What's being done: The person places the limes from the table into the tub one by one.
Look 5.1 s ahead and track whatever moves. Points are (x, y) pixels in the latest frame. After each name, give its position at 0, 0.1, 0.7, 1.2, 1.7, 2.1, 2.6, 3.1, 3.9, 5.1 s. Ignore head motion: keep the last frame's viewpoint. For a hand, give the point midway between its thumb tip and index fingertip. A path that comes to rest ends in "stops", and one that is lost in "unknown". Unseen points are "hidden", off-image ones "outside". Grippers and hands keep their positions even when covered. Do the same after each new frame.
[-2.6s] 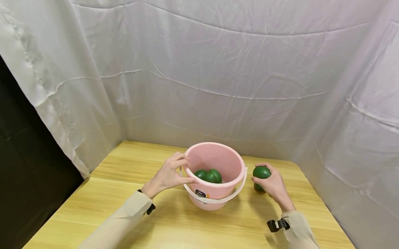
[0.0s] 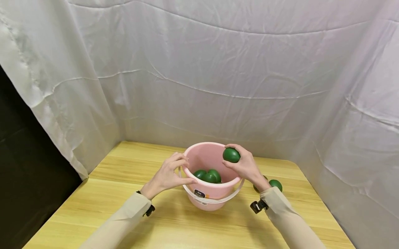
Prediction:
green lime: (231, 156) (230, 156) (228, 156) (223, 169) (224, 175) stops
right hand: (225, 154) (224, 154) (223, 155) (223, 154) (225, 153) (232, 153) (240, 153) (251, 157) (266, 169) (274, 183)

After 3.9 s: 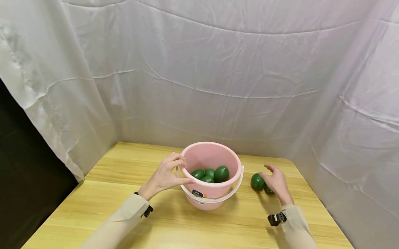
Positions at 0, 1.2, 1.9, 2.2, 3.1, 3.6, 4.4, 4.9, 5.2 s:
green lime: (271, 187) (271, 185) (276, 186) (281, 182) (275, 169) (262, 163) (248, 155) (231, 153) (224, 152)
right hand: (263, 168) (271, 182) (275, 180) (278, 177) (270, 166) (257, 160) (241, 151) (227, 151) (219, 152)

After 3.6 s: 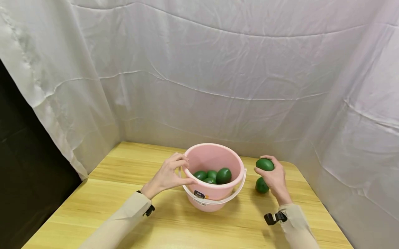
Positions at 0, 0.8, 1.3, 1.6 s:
green lime: (265, 165) (251, 157) (234, 154) (227, 154)
right hand: (259, 162) (244, 153) (229, 152) (222, 153)

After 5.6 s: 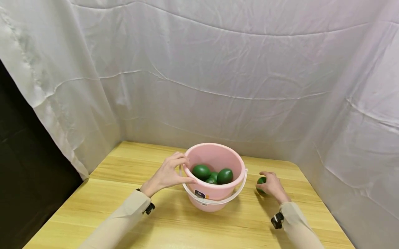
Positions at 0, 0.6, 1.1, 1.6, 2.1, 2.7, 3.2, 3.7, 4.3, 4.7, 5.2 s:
green lime: (263, 185) (262, 184) (263, 173) (260, 162) (256, 156) (251, 152) (241, 152) (233, 153) (228, 152) (226, 152) (214, 167)
right hand: (260, 179) (257, 182) (259, 171) (257, 160) (252, 154) (246, 150) (237, 151) (229, 152) (225, 152) stops

